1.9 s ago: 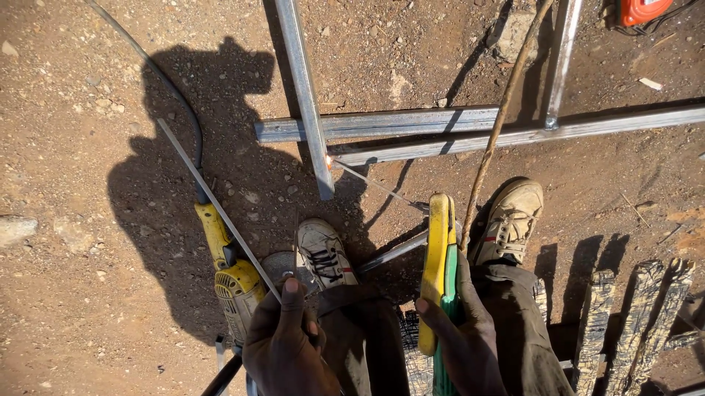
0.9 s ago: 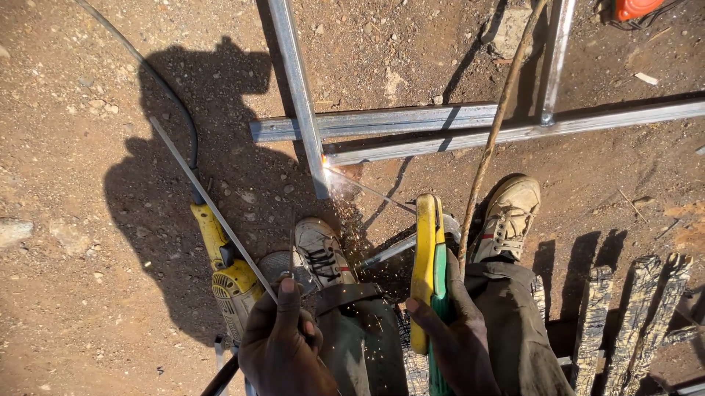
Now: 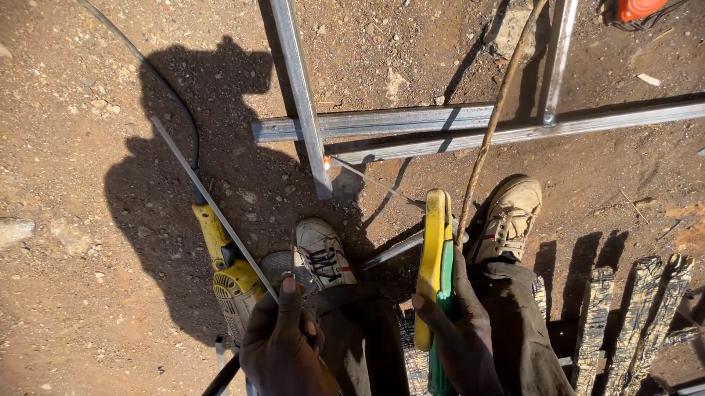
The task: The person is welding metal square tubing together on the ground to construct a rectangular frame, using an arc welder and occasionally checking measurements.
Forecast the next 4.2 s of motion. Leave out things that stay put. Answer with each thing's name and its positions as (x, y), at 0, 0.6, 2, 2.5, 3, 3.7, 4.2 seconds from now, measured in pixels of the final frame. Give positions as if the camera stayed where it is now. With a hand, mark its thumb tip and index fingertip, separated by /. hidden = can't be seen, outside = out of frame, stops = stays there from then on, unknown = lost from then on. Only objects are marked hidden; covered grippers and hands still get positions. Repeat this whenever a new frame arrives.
spare welding rod: (217, 213) (213, 212) (216, 211) (217, 212) (216, 212) (213, 211) (270, 210)
left hand: (290, 282)/(293, 284) (286, 282)/(291, 285) (290, 279)/(294, 282) (291, 281)/(294, 285) (291, 281)/(291, 286) (287, 280)/(292, 284) (314, 265)/(313, 266)
right hand: (417, 299)/(455, 249) (409, 295)/(445, 245) (407, 303)/(442, 263) (411, 300)/(450, 250) (409, 294)/(449, 244) stops

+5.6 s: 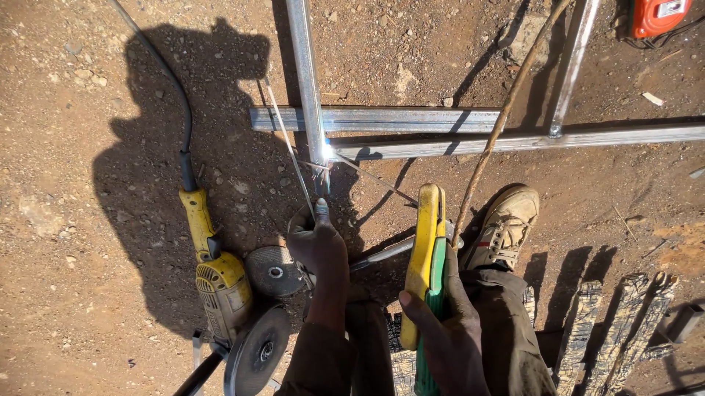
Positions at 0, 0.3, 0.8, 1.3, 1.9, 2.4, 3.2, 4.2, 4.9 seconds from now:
spare welding rod: (291, 154) (290, 155) (292, 155) (293, 151) (301, 150) (277, 266) (278, 273) stops
left hand: (320, 202)/(320, 204) (319, 201)/(324, 212) (318, 200)/(327, 211) (320, 201)/(326, 211) (318, 216)/(318, 218) (324, 307)/(330, 308) (308, 284)/(317, 288) (301, 281)/(310, 283) (305, 280)/(318, 290)
right hand: (404, 294)/(448, 247) (404, 296)/(451, 249) (402, 296)/(444, 247) (404, 294)/(450, 248) (411, 294)/(452, 246) (416, 286)/(449, 243) (412, 288)/(443, 239) (416, 292)/(452, 245) (401, 302)/(441, 249)

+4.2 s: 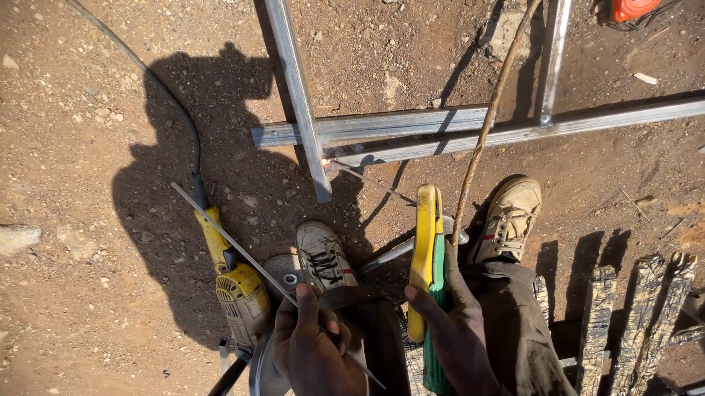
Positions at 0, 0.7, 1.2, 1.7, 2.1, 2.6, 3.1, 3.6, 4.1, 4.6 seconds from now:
yellow and green electrode holder: (426, 272) (418, 276) (456, 284) (430, 273) (426, 269) (426, 268) (422, 264) stops
right hand: (409, 290)/(445, 243) (396, 300)/(434, 247) (456, 262)/(446, 252) (413, 296)/(449, 242) (410, 292)/(443, 240) (411, 292)/(446, 239) (404, 284)/(443, 233) stops

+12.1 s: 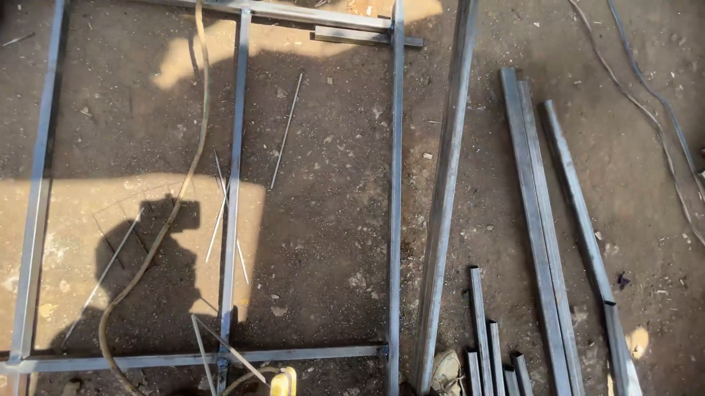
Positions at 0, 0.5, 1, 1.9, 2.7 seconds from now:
long square steel tube: hidden (414, 198) (420, 262) (407, 295) (409, 265)

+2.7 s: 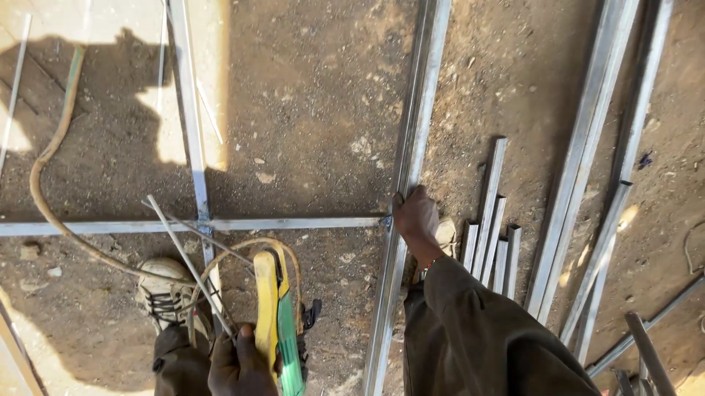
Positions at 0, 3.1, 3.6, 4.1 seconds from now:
yellow and green electrode holder: (277, 324) hidden hidden (329, 254)
spare welding rod: (191, 266) hidden hidden (260, 208)
long square steel tube: (420, 132) (519, 131) (539, 131) (513, 95)
right hand: (396, 194)/(409, 193) (511, 213)/(525, 207) (527, 222)/(537, 221) (515, 286)/(524, 266)

